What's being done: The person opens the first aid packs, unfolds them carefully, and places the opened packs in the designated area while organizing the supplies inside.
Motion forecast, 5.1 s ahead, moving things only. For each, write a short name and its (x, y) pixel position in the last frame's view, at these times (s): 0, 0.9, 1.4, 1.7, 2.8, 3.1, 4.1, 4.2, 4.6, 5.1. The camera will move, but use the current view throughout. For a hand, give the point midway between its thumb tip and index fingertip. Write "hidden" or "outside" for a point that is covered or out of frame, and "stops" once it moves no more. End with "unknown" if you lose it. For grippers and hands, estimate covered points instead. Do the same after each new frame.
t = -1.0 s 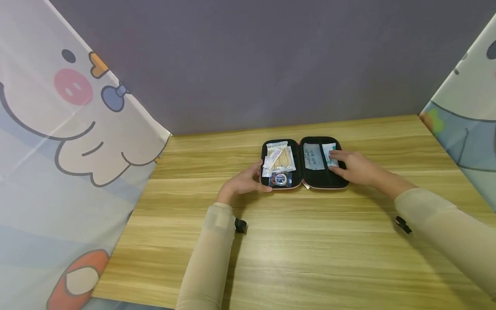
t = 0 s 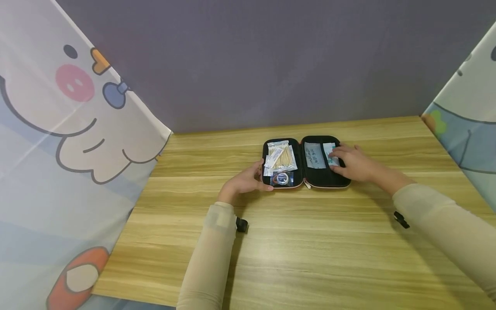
cotton swab packet: (281, 156) (281, 156) (278, 153) (277, 154) (288, 142) (295, 136) (336, 140) (338, 141) (337, 141) (329, 154)
right hand: (334, 164) (305, 146) (280, 157) (281, 163) (295, 143) (302, 136) (346, 141) (350, 139) (356, 142) (338, 165)

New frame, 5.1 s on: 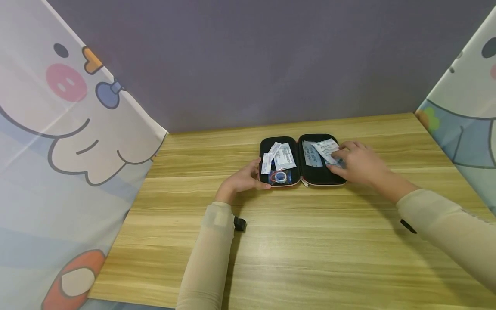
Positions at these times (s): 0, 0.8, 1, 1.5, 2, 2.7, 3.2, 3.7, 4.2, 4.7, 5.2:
cotton swab packet: (326, 152) (336, 157) (336, 155) (334, 154) (329, 157) (329, 160) (322, 153) stops
right hand: (335, 163) (344, 152) (344, 150) (340, 150) (334, 149) (333, 151) (329, 146) (326, 144) (327, 145) (327, 144) (327, 140)

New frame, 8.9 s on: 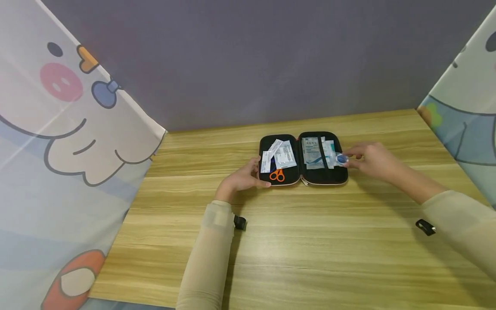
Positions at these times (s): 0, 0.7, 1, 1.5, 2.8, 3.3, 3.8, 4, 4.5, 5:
tape roll in clear bag: (341, 159) (340, 167) (339, 169) (334, 171) (325, 173) (321, 173) stops
right hand: (348, 160) (349, 168) (345, 169) (340, 172) (338, 171) (335, 174) (332, 174) (332, 173) (332, 161) (313, 149)

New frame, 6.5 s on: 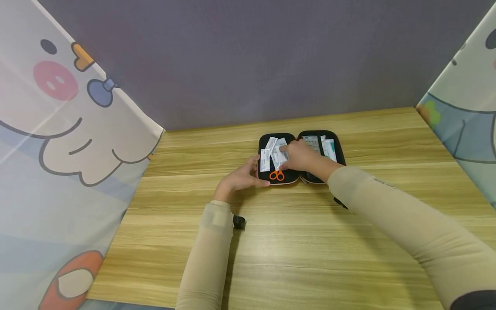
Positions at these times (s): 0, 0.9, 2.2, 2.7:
white printed dressing packet: (281, 153) (280, 153) (284, 151) (302, 133)
right hand: (280, 159) (281, 159) (288, 145) (309, 134)

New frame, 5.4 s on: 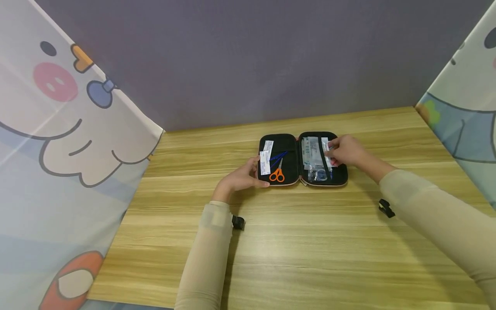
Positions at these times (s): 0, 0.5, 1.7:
right hand: (329, 151) (329, 149) (325, 138)

